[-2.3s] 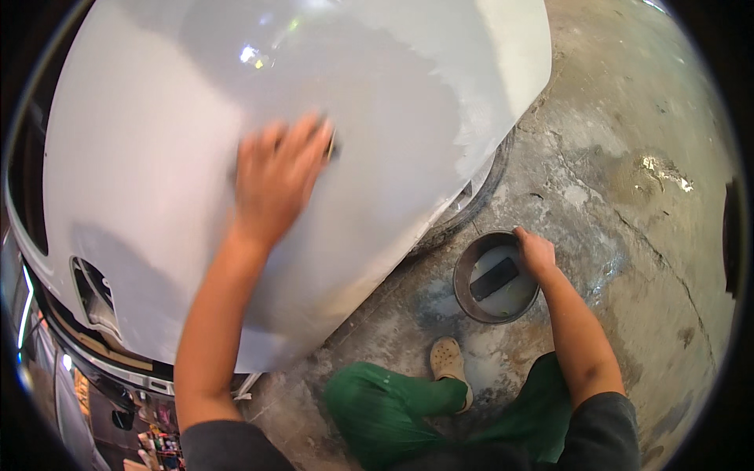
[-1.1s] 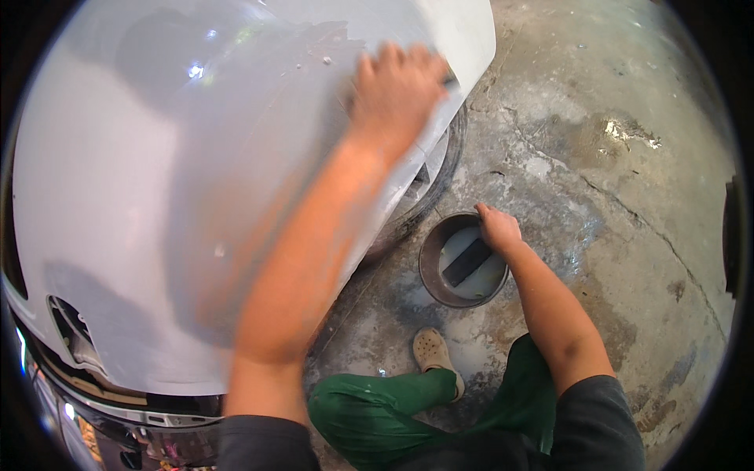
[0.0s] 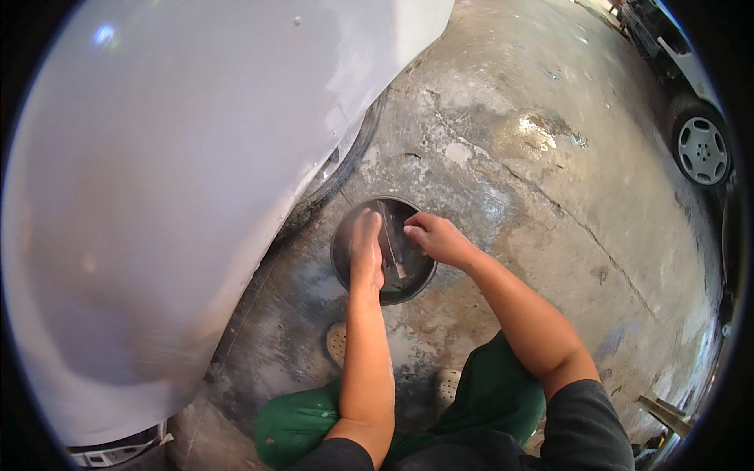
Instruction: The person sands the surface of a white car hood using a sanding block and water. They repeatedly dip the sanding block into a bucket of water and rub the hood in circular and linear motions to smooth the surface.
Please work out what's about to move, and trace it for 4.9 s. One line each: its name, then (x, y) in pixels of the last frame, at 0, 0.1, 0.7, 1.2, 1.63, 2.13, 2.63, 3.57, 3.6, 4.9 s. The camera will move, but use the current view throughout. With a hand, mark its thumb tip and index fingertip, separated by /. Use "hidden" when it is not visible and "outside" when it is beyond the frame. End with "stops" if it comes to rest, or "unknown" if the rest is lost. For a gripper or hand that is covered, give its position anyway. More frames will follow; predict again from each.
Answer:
sanding block wrapped in black sandpaper: (389, 241) (387, 233) (391, 217) (411, 203) (389, 189) (383, 201) (374, 197) (341, 215) (339, 215) hidden
left hand: (375, 215)/(374, 209) (365, 212)/(370, 203) (355, 224)/(345, 207) (383, 223)/(382, 198) (360, 212)/(371, 212) (356, 214)/(366, 214) (351, 215)/(353, 208) (341, 223)/(345, 211) (337, 225)/(341, 213) (294, 251)/(282, 248)
right hand: (409, 227)/(406, 226) (405, 229)/(402, 233) (406, 204)/(404, 202) (429, 183)/(415, 190) (407, 216)/(410, 182) (392, 235)/(393, 194) (385, 235)/(385, 191) (360, 237)/(364, 202) (361, 238)/(366, 201) (343, 263)/(339, 255)

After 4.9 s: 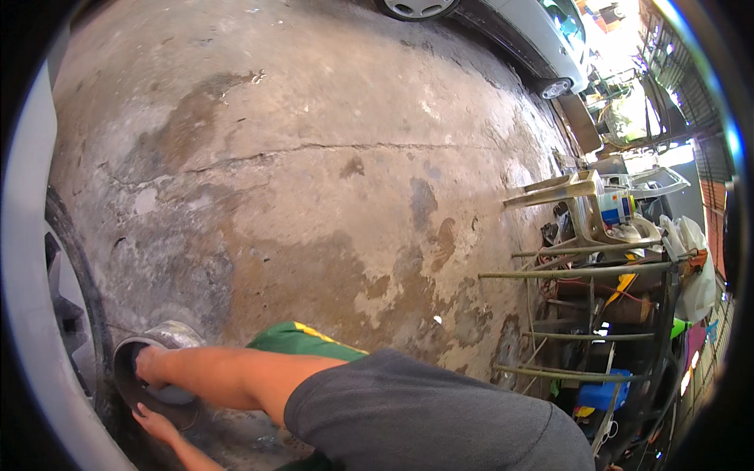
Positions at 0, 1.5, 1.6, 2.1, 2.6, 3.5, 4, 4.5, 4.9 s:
left hand: (135, 403)/(131, 407) (145, 392)/(138, 389) (146, 393)/(139, 391) (155, 402)/(150, 402) (150, 390)/(144, 395) (145, 395)/(141, 396) (149, 391)/(145, 394) (147, 393)/(144, 395) (143, 393)/(142, 397)
right hand: (157, 381)/(152, 377) (172, 357)/(174, 354) (172, 364)/(176, 360) unknown

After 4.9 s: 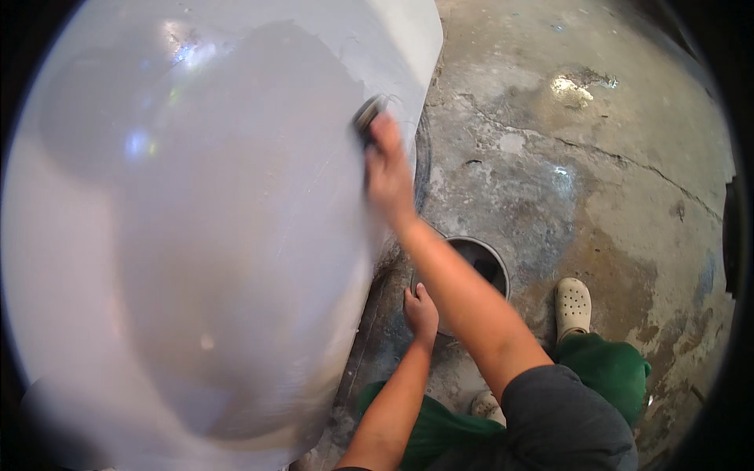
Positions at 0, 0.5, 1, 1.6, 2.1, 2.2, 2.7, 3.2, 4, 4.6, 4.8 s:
sanding block wrapped in black sandpaper: (371, 121) (388, 120) (393, 127) (384, 141) (383, 150) (341, 255) (344, 262) (354, 284) (403, 146) (396, 119) (326, 281)
left hand: (422, 284)/(411, 286) (421, 285)/(412, 286) (420, 283)/(414, 284) (421, 304)/(407, 300) (411, 313)/(392, 308) (408, 304)/(390, 298) stops
right hand: (359, 173)/(358, 146) (375, 166)/(385, 141) (379, 169)/(393, 142) (373, 182)/(386, 157) (371, 189)/(390, 160) (338, 259)/(354, 225) (343, 267)/(358, 232) (352, 275)/(374, 243) (390, 177)/(405, 155) (387, 152)/(401, 126) (334, 278)/(335, 252)

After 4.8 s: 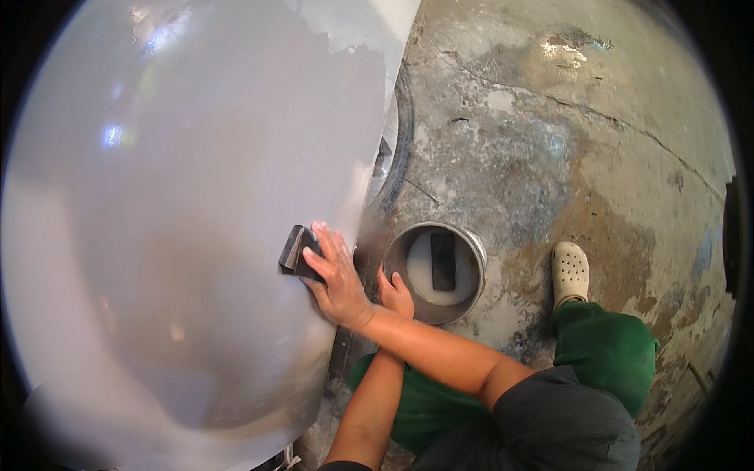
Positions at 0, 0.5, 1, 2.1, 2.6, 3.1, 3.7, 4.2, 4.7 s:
sanding block wrapped in black sandpaper: (302, 253) (256, 329) (158, 300) (92, 234) (77, 154) (128, 52) (126, 331) (172, 337) (180, 281)
right hand: (312, 249)/(308, 220) (276, 294)/(253, 298) (201, 241)/(163, 248) (140, 214)/(97, 245) (128, 177)/(89, 190) (147, 124)/(102, 120) (159, 283)/(129, 298) (192, 305)/(161, 334) (222, 246)/(182, 270)

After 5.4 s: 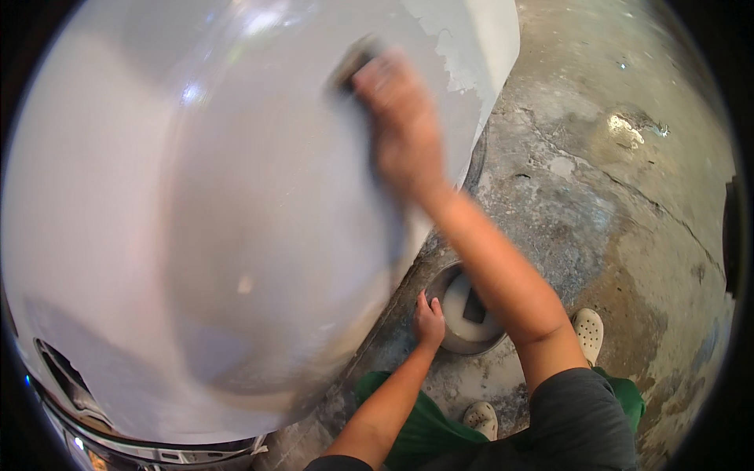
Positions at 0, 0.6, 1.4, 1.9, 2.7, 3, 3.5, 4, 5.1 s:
sanding block wrapped in black sandpaper: (357, 68) (288, 300) (421, 112) (450, 118) (524, 222) (529, 230) (537, 229) (523, 223) (464, 236)
yellow-green cloth: hidden hidden hidden hidden hidden hidden (469, 303) (418, 305) (457, 325)
left hand: (435, 298)/(423, 289) (437, 301)/(424, 289) (437, 302)/(425, 290) (435, 301)/(423, 291) (482, 313)/(477, 312) (503, 311)/(500, 307) (464, 304)/(465, 288) (394, 326)/(396, 284) (451, 322)/(441, 314)
right hand: (378, 129)/(359, 103) (321, 276)/(287, 292) (422, 157)/(421, 129) (448, 147)/(456, 117) (518, 226)/(531, 219) (523, 238)/(537, 230) (529, 236)/(537, 227) (516, 239)/(523, 225) (467, 246)/(464, 234)

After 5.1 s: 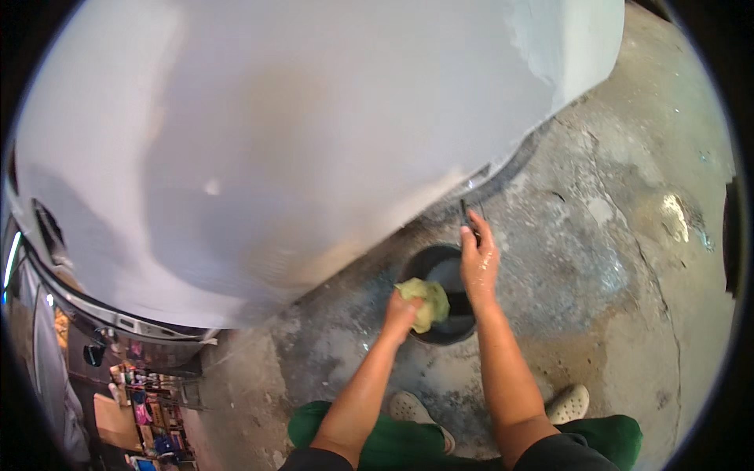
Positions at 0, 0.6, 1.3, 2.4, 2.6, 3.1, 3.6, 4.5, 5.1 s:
sanding block wrapped in black sandpaper: (469, 220) (488, 208) (507, 216) (504, 214) (500, 214) (498, 214) (503, 216) stops
yellow-green cloth: (424, 301) (81, 131) outside (330, 179) (366, 2) outside (413, 216) (412, 297) (458, 307)
left hand: (420, 296)/(415, 283) (101, 164)/(67, 132) outside (313, 206)/(308, 206) (341, 44)/(359, 1) outside (403, 236)/(408, 227) (405, 326)/(412, 310) (422, 74)/(441, 1)
right hand: (466, 232)/(470, 218) (487, 214)/(494, 203) (505, 219)/(514, 212) (499, 218)/(510, 211) (496, 217)/(507, 210) (495, 217)/(504, 212) (500, 219)/(510, 215) stops

